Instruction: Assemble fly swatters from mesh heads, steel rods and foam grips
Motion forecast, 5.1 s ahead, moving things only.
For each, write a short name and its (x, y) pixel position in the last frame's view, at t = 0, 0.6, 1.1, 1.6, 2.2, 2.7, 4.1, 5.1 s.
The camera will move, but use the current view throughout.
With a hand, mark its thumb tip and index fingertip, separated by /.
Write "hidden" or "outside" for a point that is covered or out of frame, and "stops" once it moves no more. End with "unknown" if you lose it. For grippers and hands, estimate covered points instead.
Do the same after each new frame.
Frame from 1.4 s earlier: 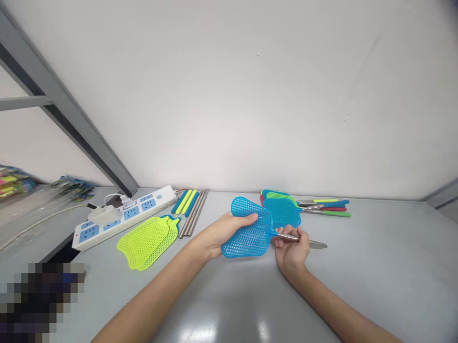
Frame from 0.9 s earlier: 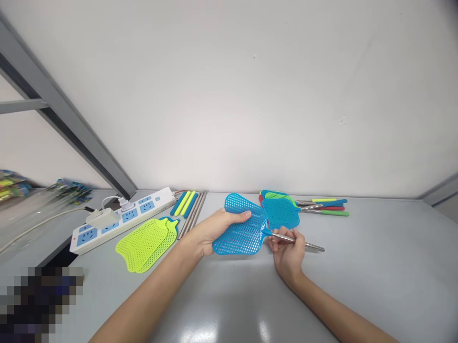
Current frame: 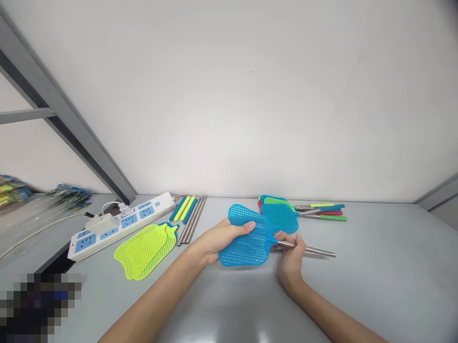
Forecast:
blue mesh swatter head: (248, 238) (249, 237) (250, 235) (254, 236) (251, 235) (252, 234) (233, 224) (226, 237)
steel rod: (306, 249) (301, 232) (300, 221) (299, 217) (296, 217) (299, 216) (321, 218) (303, 222)
assembled blue fly swatter: (291, 217) (291, 217) (291, 211) (291, 209) (288, 216) (298, 244) stops
left hand: (257, 224)/(261, 222) (257, 220)/(261, 221) (259, 220)/(261, 217) (260, 221)/(263, 219) (258, 220)/(261, 216) (259, 219)/(262, 213) (243, 209)/(245, 202) (257, 231)/(255, 240)
right hand: (296, 235)/(277, 248) (293, 220)/(275, 231) (291, 211)/(277, 223) (288, 210)/(278, 222) (285, 209)/(276, 223) (287, 209)/(278, 222) (304, 204)/(308, 241) (286, 211)/(289, 244)

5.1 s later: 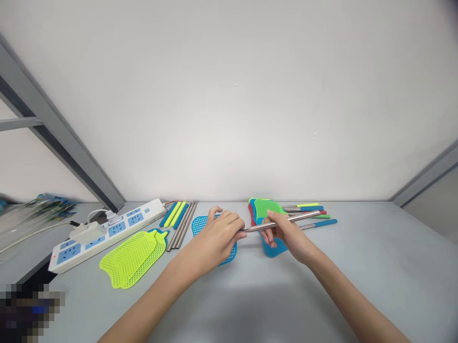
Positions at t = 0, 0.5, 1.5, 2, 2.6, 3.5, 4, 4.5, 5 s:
blue mesh swatter head: (213, 238) (196, 234) (211, 269) (216, 273) (231, 286) (231, 285) (226, 279) (212, 270) (213, 280)
steel rod: (283, 221) (275, 232) (307, 283) (304, 290) (317, 310) (319, 313) (305, 286) (273, 237) (274, 250)
assembled blue fly swatter: (280, 242) (280, 242) (290, 240) (295, 244) (283, 213) stops
left hand: (242, 231)/(241, 240) (244, 234)/(245, 247) (268, 277)/(266, 294) (272, 285)/(270, 299) (282, 305)/(284, 313) (282, 308)/(284, 312) (270, 290)/(276, 295) (256, 251)/(256, 258) (243, 262)/(239, 274)
right hand: (269, 211)/(271, 241) (257, 223)/(255, 250) (302, 222)/(301, 232) (304, 225)/(302, 234) (295, 217)/(292, 213) (287, 208)/(287, 202) (297, 220)/(289, 217) (274, 247)/(268, 239) (277, 235)/(271, 248)

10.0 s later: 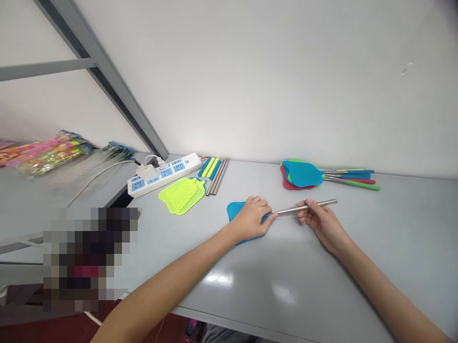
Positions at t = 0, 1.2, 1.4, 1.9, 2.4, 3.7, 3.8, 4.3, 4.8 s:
blue mesh swatter head: (243, 221) (247, 220) (247, 221) (247, 219) (246, 220) (246, 214) (246, 214) (292, 271) (330, 281)
blue foam grip: (215, 169) (215, 169) (215, 169) (215, 169) (213, 168) (244, 184) (246, 185) (249, 189) (250, 191)
left hand: (277, 216)/(269, 220) (210, 177)/(218, 175) (209, 177)/(214, 176) (212, 177)/(211, 176) (209, 173)/(210, 173) (232, 175)/(235, 183) (233, 176)/(236, 184) (236, 177)/(241, 185) (238, 178)/(242, 186)

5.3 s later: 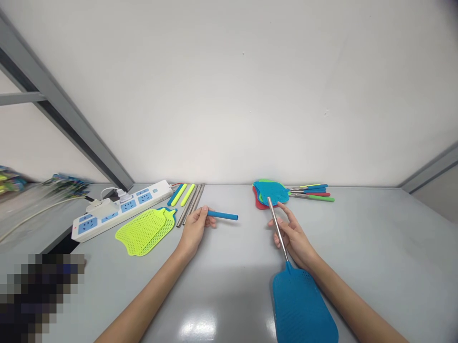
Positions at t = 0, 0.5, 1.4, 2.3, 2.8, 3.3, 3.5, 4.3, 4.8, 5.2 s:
blue mesh swatter head: (302, 307) (312, 309) (366, 242) (353, 246) (353, 244) (351, 243) (350, 242) (343, 225) (344, 227) (340, 240)
steel rod: (278, 230) (278, 229) (285, 224) (283, 228) (282, 229) (284, 229) (283, 229) (285, 228) (286, 227) (282, 240)
blue foam grip: (223, 215) (222, 214) (230, 214) (234, 219) (236, 215) (235, 219) (233, 218) (240, 226) (243, 228) (242, 239)
left hand: (210, 207)/(215, 213) (208, 206)/(214, 211) (215, 210)/(223, 212) (219, 211)/(228, 214) (220, 212)/(230, 214) (220, 212)/(229, 215) (218, 210)/(227, 214) (224, 218)/(233, 221) (226, 226)/(239, 227) (239, 237)/(251, 236)
right hand: (281, 219)/(276, 206) (276, 227)/(270, 209) (278, 223)/(269, 218) (282, 220)/(268, 223) (282, 220)/(267, 224) (284, 219)/(270, 224) (284, 220)/(270, 225) (287, 217)/(274, 221) (287, 215)/(276, 226) (270, 230)/(256, 233)

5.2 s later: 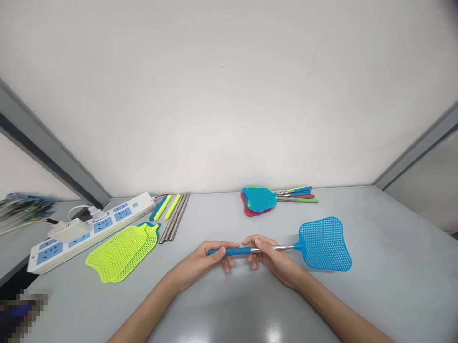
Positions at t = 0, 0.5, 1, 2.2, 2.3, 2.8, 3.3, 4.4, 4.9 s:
blue mesh swatter head: (324, 244) (318, 237) (319, 238) (316, 233) stops
left hand: (226, 250)/(239, 247) (232, 253)/(241, 250) (234, 254)/(243, 251) (234, 258)/(242, 254) (234, 258)/(241, 254) (235, 253)/(242, 254) stops
right hand: (258, 239)/(245, 244) (255, 239)/(244, 246) (256, 238)/(250, 254) (255, 237)/(249, 259) stops

